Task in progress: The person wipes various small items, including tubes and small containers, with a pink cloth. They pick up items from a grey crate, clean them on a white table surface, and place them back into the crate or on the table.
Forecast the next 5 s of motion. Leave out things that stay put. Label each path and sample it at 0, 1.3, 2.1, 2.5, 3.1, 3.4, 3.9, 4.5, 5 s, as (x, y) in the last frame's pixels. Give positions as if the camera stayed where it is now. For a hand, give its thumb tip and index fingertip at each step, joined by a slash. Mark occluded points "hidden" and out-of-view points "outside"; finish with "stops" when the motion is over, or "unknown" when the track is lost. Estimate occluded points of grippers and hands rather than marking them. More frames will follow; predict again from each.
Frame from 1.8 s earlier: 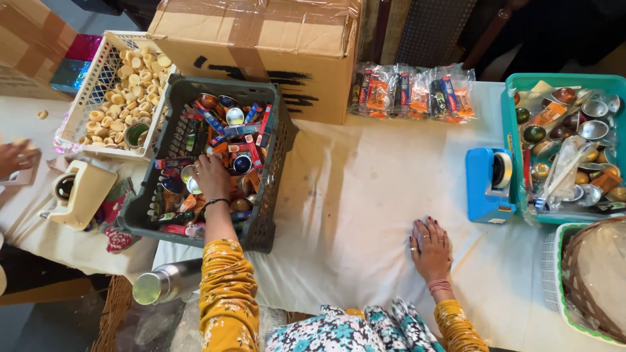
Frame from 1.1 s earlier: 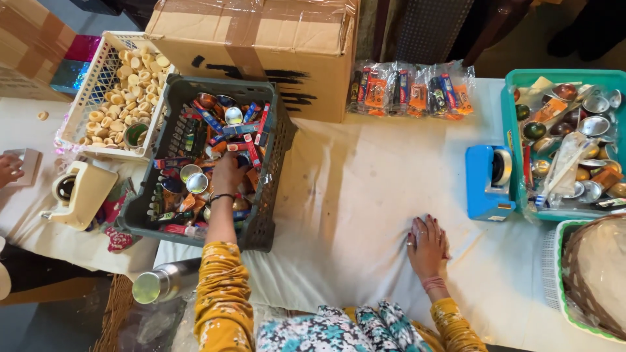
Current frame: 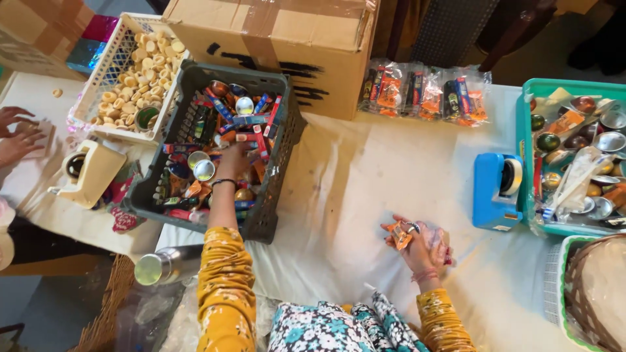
pink cloth: (437, 244) (437, 244) (437, 244) (437, 244) (437, 244) (437, 244) (443, 237) (403, 227) (413, 224)
small dark green bottle: hidden (223, 147) (373, 232) (404, 219) (407, 228) (401, 226) (396, 224) (388, 245) (399, 243)
small blue toothpaste box: (243, 204) (243, 204) (243, 204) (243, 204) (253, 186) (385, 213) (367, 221) (361, 227) (361, 227)
dark blue metal capsule cup: hidden hidden (392, 237) (418, 234) (427, 230) (426, 232) (432, 243) stops
small orange packet: (400, 235) (402, 235) (366, 220) (345, 212) (229, 151) stops
left hand: (247, 149)/(248, 146) (233, 159)/(213, 158) (386, 247)/(371, 232) (347, 222)/(338, 204) (263, 197)/(250, 193) (373, 218)/(369, 213) (387, 230)/(385, 214) (383, 233)/(389, 237) (403, 243)/(401, 239)
right hand: (404, 225)/(395, 217) (418, 220)/(396, 218) (371, 235)/(375, 221) (418, 220)/(416, 214) (411, 225)/(414, 218) (408, 227)/(416, 217) (432, 239)/(436, 226) (397, 233)/(390, 217) (412, 228)/(415, 206)

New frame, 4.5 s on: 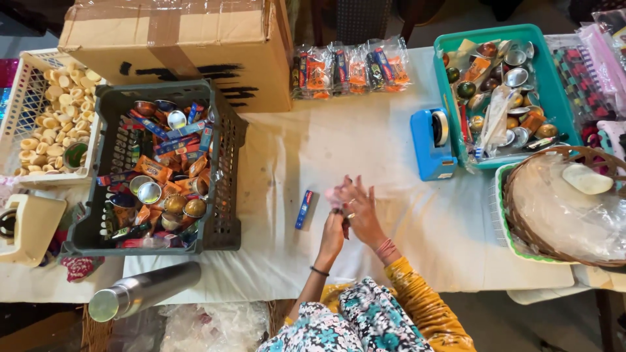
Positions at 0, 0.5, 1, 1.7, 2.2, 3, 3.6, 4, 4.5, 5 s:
pink cloth: (339, 196) (346, 190) (362, 183) (365, 186) (358, 198) (351, 197) (370, 187) (366, 199) (373, 194) (357, 202)
small dark green bottle: (345, 221) (352, 215) (357, 212) (366, 208) (357, 205) (329, 203) (345, 207) (357, 212) (364, 216) (353, 184)
left hand: (338, 210)/(345, 214) (354, 215)/(354, 212) (350, 215)/(360, 226) (359, 218)/(358, 224) (351, 213)/(354, 214) (341, 203)/(340, 197) (349, 211)/(337, 201) (356, 217)/(357, 217) (362, 228)/(354, 227) (355, 207)/(357, 229)
right hand: (346, 205)/(336, 193) (357, 197)/(355, 176) (370, 188)/(356, 184) (368, 191)/(355, 192) (366, 195)/(351, 199) (358, 201)/(348, 209) (378, 194)/(373, 188) (369, 195)/(363, 193) (379, 196)/(376, 191) (365, 203)/(360, 210)

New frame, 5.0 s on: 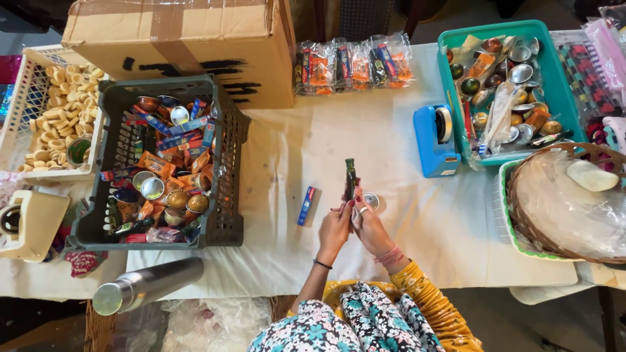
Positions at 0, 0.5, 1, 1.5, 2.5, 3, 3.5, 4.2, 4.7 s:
pink cloth: (354, 198) (350, 215) (339, 206) (356, 217) (387, 195) (399, 193) (357, 192) (341, 201) (345, 210)
small dark green bottle: (350, 181) (340, 213) (327, 193) (344, 204) (338, 208) (318, 216) stops
left hand: (352, 204)/(355, 225) (332, 202)/(343, 201) (323, 196)/(333, 189) (351, 204)/(346, 191) (343, 217)/(342, 215) (374, 212)/(375, 192) (350, 196)/(358, 186) (332, 196)/(349, 195) (315, 200)/(341, 194)
right hand: (363, 199)/(358, 206) (347, 210)/(338, 218) (343, 216)/(343, 207) (360, 202)/(352, 206) (396, 189)/(385, 192) (421, 188)/(411, 180) (356, 203)/(351, 185) (348, 207)/(341, 192) (351, 217)/(344, 203)

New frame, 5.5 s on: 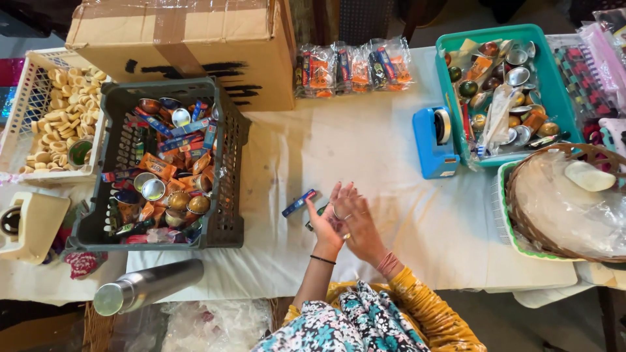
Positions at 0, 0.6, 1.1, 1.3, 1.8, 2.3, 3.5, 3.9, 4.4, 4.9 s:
pink cloth: (341, 207) (350, 196) (335, 204) (346, 195) (345, 194) (361, 194) (366, 198) (355, 193) (346, 193) (359, 205)
dark blue metal capsule cup: hidden hidden hidden (343, 209) hidden hidden (355, 203) (352, 202) (348, 201) (344, 200)
left hand: (307, 197)/(344, 184) (314, 195)/(349, 184) (323, 195)/(340, 186) (331, 196)/(345, 185) (334, 195)/(344, 185) (340, 200)/(350, 190) (356, 205)/(354, 192) (336, 197)/(352, 189) (333, 197)/(346, 186) (337, 201)/(342, 193)
right hand: (343, 221)/(339, 197) (337, 225)/(329, 199) (340, 219)/(337, 213) (352, 210)/(351, 197) (348, 215)/(345, 205) (348, 208)/(345, 198) (368, 197)/(369, 189) (353, 207)/(351, 196) (352, 211)/(347, 204) (357, 206)/(357, 200)

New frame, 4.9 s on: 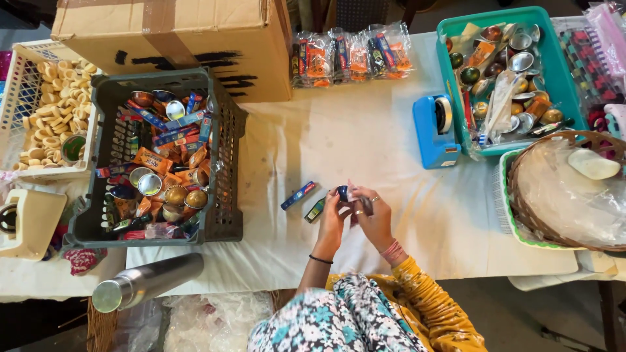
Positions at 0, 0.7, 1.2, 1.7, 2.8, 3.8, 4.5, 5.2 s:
dark blue metal capsule cup: (343, 194) (345, 202) (347, 197) hidden (355, 200) hidden hidden (336, 200)
left hand: (336, 195)/(342, 186) (336, 194)/(347, 186) (338, 192)/(346, 180) (352, 195)/(361, 184) (360, 204)/(354, 192) (346, 202)/(352, 188) (338, 195)/(345, 190) (328, 195)/(344, 183)
right hand: (356, 200)/(357, 193) (355, 204)/(350, 192) (354, 208)/(348, 200) (361, 202)/(359, 191) (369, 192)/(369, 186) (357, 201)/(353, 187) (354, 205)/(353, 191) (355, 209)/(351, 193)

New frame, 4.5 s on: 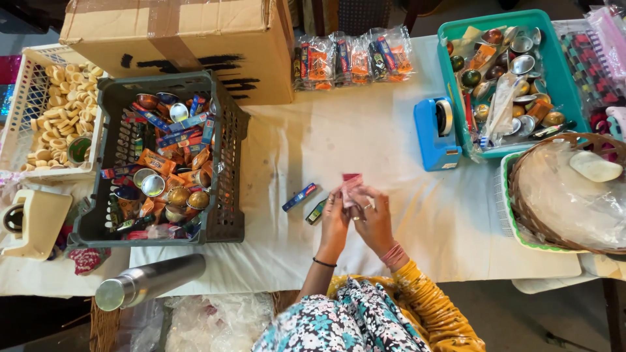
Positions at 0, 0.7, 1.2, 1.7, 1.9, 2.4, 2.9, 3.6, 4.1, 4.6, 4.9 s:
pink cloth: (351, 190) (351, 194) (350, 197) (350, 194) (347, 197) (357, 202) (364, 198) (350, 193) (342, 194) (335, 204) (336, 198)
left hand: (340, 195)/(346, 190) (330, 195)/(345, 183) (331, 191)/(352, 183) (333, 194)/(349, 185) (336, 193)/(349, 183) (350, 201)/(352, 186) (352, 202)/(346, 186) (338, 195)/(342, 181) (320, 192)/(337, 187) (331, 198)/(340, 194) (325, 194)/(339, 187)
right hand: (355, 205)/(354, 191) (356, 209)/(352, 193) (353, 209)/(346, 200) (354, 205)/(350, 193) (353, 206)/(349, 195) (363, 201)/(357, 190) (368, 200)/(363, 191) (358, 207)/(352, 191) (350, 209)/(344, 197) (343, 212)/(336, 200) (343, 216)/(334, 202)

